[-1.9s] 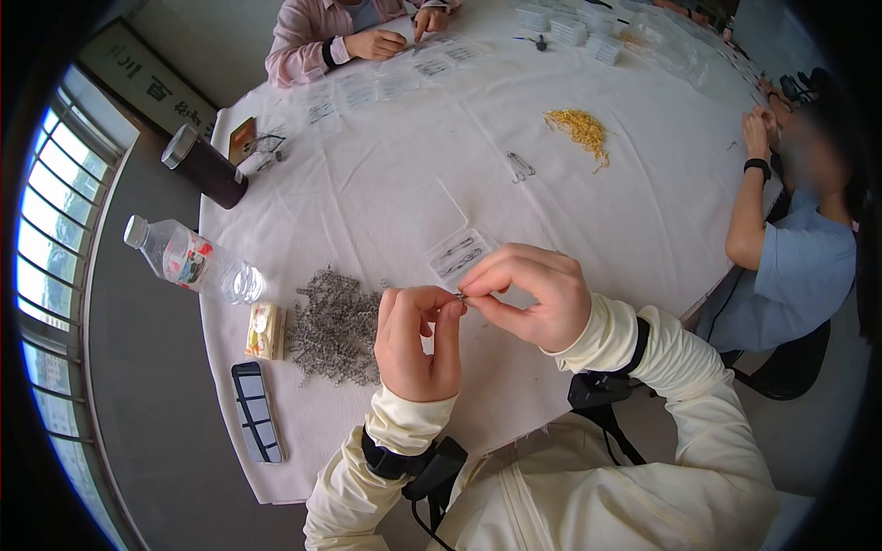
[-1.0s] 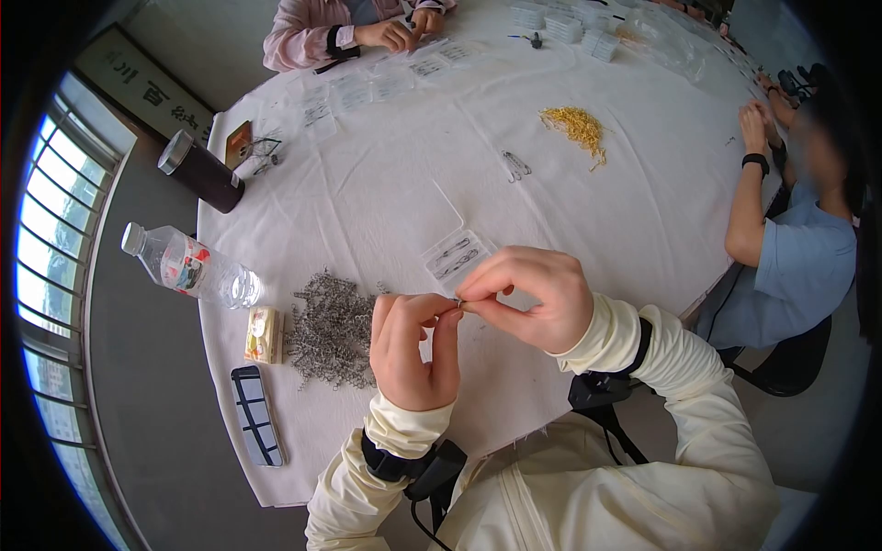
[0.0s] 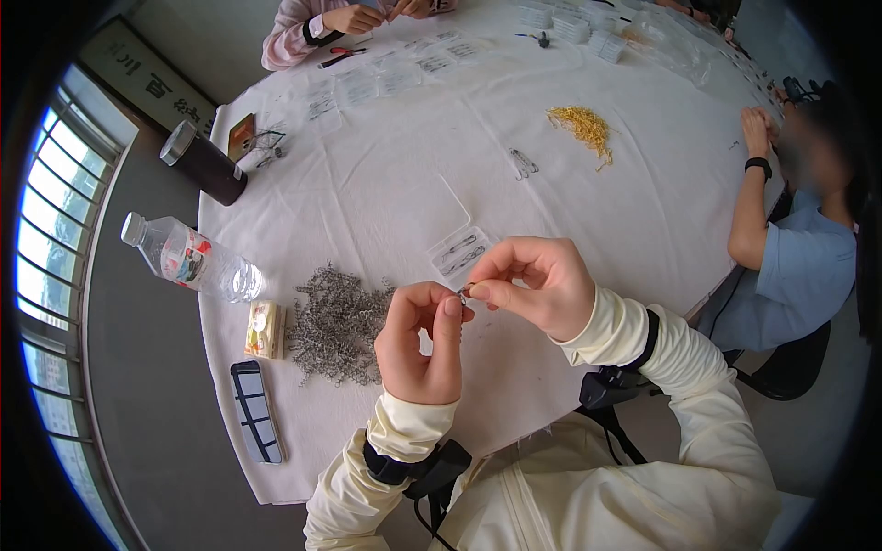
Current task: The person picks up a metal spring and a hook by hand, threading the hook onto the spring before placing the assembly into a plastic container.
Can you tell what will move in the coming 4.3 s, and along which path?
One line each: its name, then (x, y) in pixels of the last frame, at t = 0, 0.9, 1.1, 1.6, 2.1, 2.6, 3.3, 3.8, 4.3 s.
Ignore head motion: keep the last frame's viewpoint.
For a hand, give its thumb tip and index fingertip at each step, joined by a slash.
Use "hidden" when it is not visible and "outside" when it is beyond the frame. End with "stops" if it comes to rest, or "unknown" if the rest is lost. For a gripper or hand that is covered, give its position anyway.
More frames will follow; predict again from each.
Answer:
small metal spring with swivel: (462, 293) (465, 302) (468, 302) (475, 303) (472, 304) (445, 296) (446, 302) (456, 299) (465, 295)
left hand: (449, 301)/(449, 300) (454, 305)/(449, 303) (455, 305)/(451, 303) (464, 306)/(462, 302) (457, 300)/(462, 297) (423, 285)/(439, 279) (427, 287)/(441, 281) (439, 289)/(443, 290) (454, 297)/(452, 296)
right hand: (478, 290)/(471, 280) (485, 300)/(486, 294) (487, 299)/(487, 294) (488, 302)/(492, 292) (491, 294)/(493, 277) (479, 300)/(462, 288) (477, 287)/(468, 288) (473, 296)/(469, 290) (480, 291)/(481, 287)

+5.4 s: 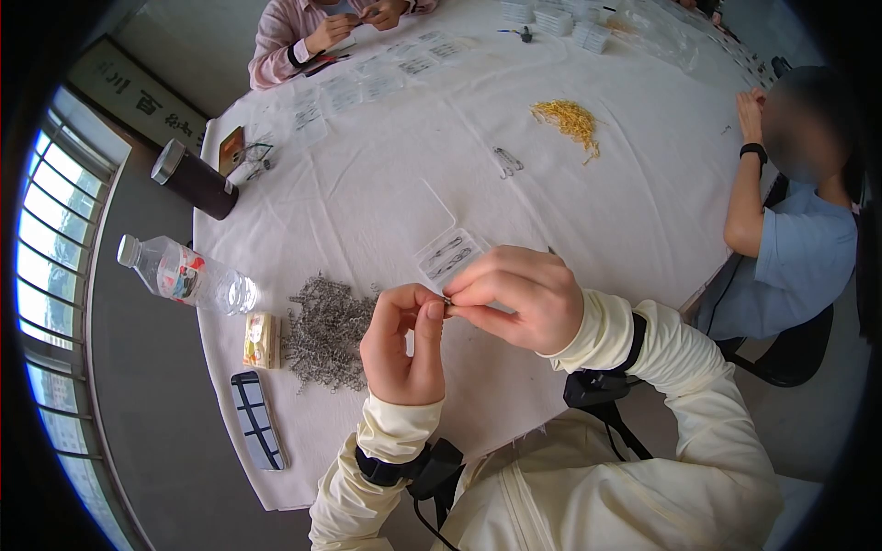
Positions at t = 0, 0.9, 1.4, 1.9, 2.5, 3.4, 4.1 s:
small metal spring with swivel: (446, 302) (446, 302) (449, 308) (457, 310) (461, 312) (457, 314) (460, 304)
left hand: (431, 302)/(432, 298) (438, 307)/(433, 308) (451, 315)/(441, 315) (461, 325)/(455, 318) (444, 322)/(446, 317) (440, 316)/(437, 314) (450, 314)/(445, 311)
right hand: (460, 304)/(470, 298) (469, 309)/(471, 304) (473, 321)/(473, 307) (477, 323)/(481, 307) (478, 317)/(480, 307) (482, 311)/(477, 311) (480, 305)/(488, 303)

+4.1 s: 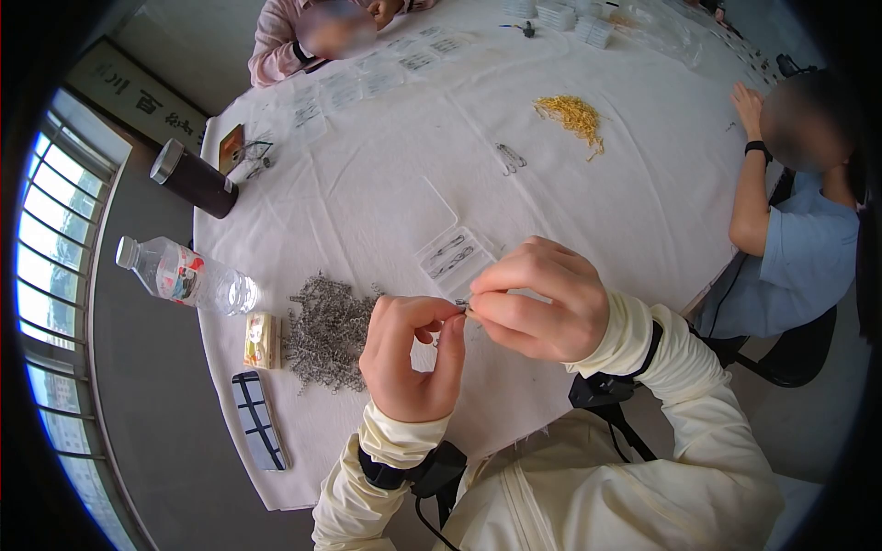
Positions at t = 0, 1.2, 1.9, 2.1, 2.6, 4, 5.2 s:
right hand: (482, 307)/(490, 306) (494, 318)/(483, 306) (485, 324)/(493, 310) (485, 321)/(499, 300) (490, 304)/(465, 295) (487, 311)/(488, 305) (494, 297)/(497, 293)

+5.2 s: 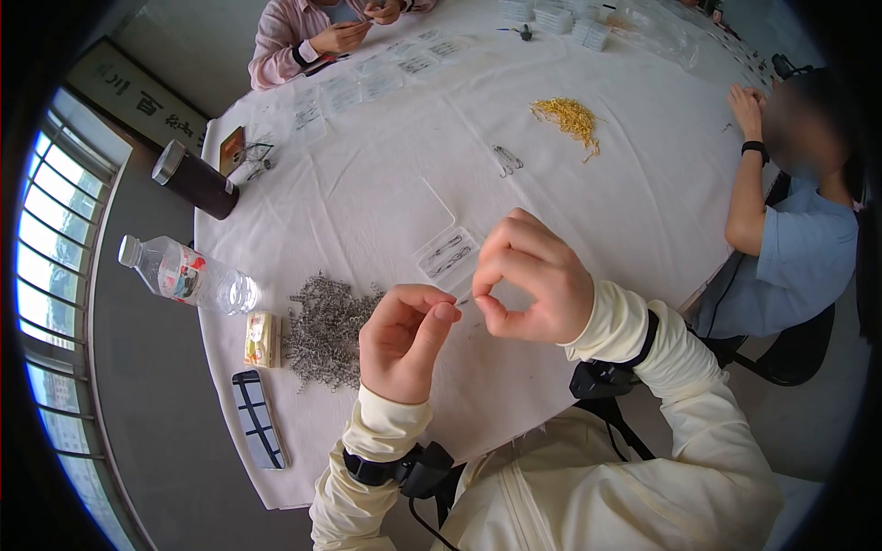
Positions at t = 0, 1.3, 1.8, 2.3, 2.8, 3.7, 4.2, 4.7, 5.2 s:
small metal spring with swivel: (456, 306) (463, 312) (446, 296) (452, 298) (436, 297) (434, 296) (439, 296) (429, 290) (417, 287)
small dark fishing hook: (466, 300) (472, 291) (465, 295) (463, 312) (443, 305) (445, 303) (447, 303) (440, 304) hidden
left hand: (446, 310)/(446, 299) (462, 323)/(459, 308) (441, 306)/(441, 295) (445, 306)/(443, 296) (431, 304)/(425, 291) (427, 303)/(422, 292) (433, 303)/(430, 295) (423, 297)/(420, 281) (421, 293)/(409, 282)
right hand: (490, 295)/(493, 290) (497, 282)/(502, 278) (487, 295)/(492, 290) (480, 309)/(482, 304) (505, 255)/(503, 252) (524, 156)/(519, 142) (508, 160)/(500, 141) (471, 232)/(459, 218) (436, 302)/(436, 286)

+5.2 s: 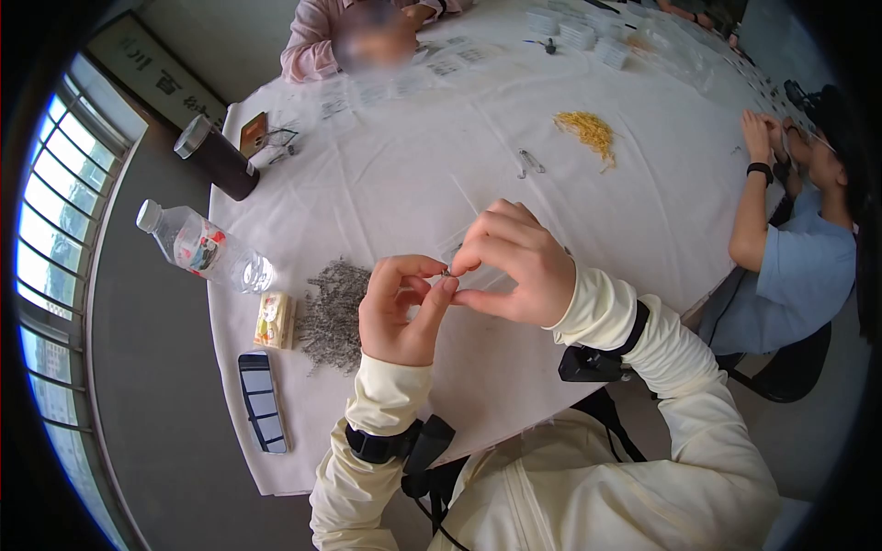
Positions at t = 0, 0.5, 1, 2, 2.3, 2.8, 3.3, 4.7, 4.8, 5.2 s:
small metal spring with swivel: (446, 273) (458, 274) (443, 273) (426, 265) (425, 265) (426, 265) (435, 266) (460, 278) stops
hook and spring assembly: hidden hidden hidden hidden hidden hidden (471, 247) (479, 303) (480, 302) (482, 293)
left hand: (449, 280)/(438, 268) (462, 288)/(446, 268) (444, 282)/(433, 268) (429, 269)/(417, 265) (428, 269)/(416, 265) (429, 271)/(419, 266) (433, 271)/(424, 264) (454, 285)/(450, 275) stops
right hand: (463, 289)/(467, 272) (476, 279)/(471, 267) (503, 233)/(501, 222) (469, 269)/(469, 266) (472, 268)/(470, 263) (473, 270)/(467, 266) (476, 250)/(482, 236) (469, 292)/(469, 253) (470, 293)/(460, 261) (475, 279)/(470, 271)

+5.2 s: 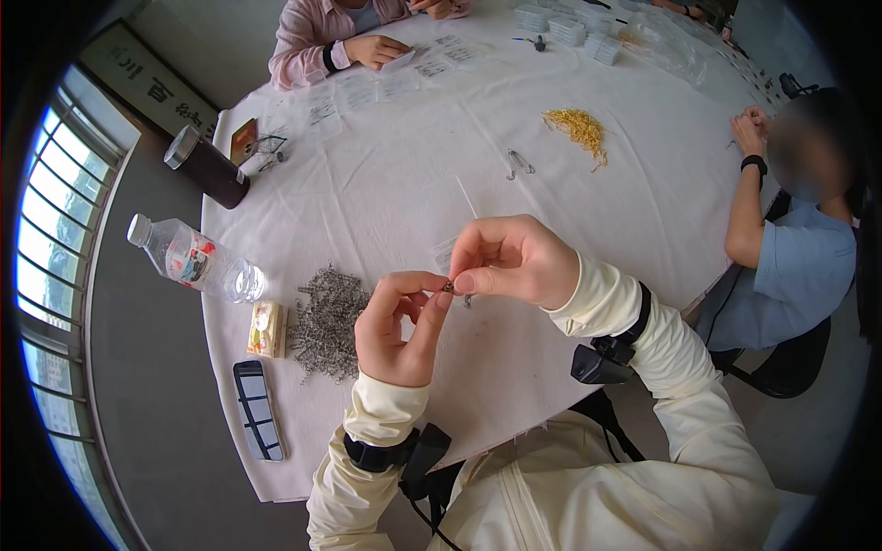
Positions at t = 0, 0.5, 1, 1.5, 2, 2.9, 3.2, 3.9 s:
small metal spring with swivel: (448, 288) (443, 286) (436, 281) (428, 281) stops
hook and spring assembly: (467, 300) (457, 293) (449, 303) (451, 307) (453, 297) (457, 299) (485, 310) (485, 305)
left hand: (444, 295)/(439, 284) (439, 291)/(436, 283) (432, 289)/(429, 279) (427, 287)/(423, 278) (416, 284)/(412, 272) (413, 283)/(406, 274) (414, 284)/(408, 275) (421, 284)/(415, 275)
right hand: (460, 287)/(455, 279) (459, 284)/(455, 277) (465, 277)/(461, 262) (458, 306)/(455, 293) (463, 293)/(463, 286) (472, 298)/(477, 291) (474, 304)/(496, 288) (497, 261)/(515, 249)

